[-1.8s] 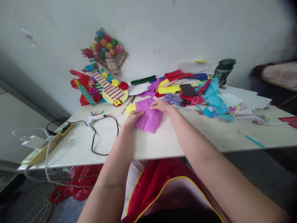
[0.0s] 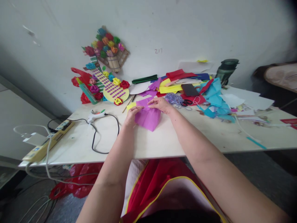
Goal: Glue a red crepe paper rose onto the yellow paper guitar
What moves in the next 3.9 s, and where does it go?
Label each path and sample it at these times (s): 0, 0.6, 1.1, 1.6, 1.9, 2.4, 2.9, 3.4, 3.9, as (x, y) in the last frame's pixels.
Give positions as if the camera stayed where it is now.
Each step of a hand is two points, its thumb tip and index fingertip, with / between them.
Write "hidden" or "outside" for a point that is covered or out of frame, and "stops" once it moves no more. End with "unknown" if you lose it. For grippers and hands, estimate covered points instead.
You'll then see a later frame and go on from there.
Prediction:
left hand: (142, 109)/(142, 108) (145, 111)/(144, 107) (146, 110)/(145, 108) (147, 110)/(143, 115) (147, 110)/(143, 115) (146, 110)/(142, 115) (146, 109)/(142, 114) (147, 112)/(145, 115) (148, 113)/(146, 115)
right hand: (148, 108)/(148, 105) (147, 106)/(152, 109) (148, 107)/(151, 109) (145, 109)/(148, 111) (147, 101)/(148, 109) (151, 108)/(149, 109) (151, 108)/(147, 108) (152, 108)/(147, 109) (148, 106)/(148, 108)

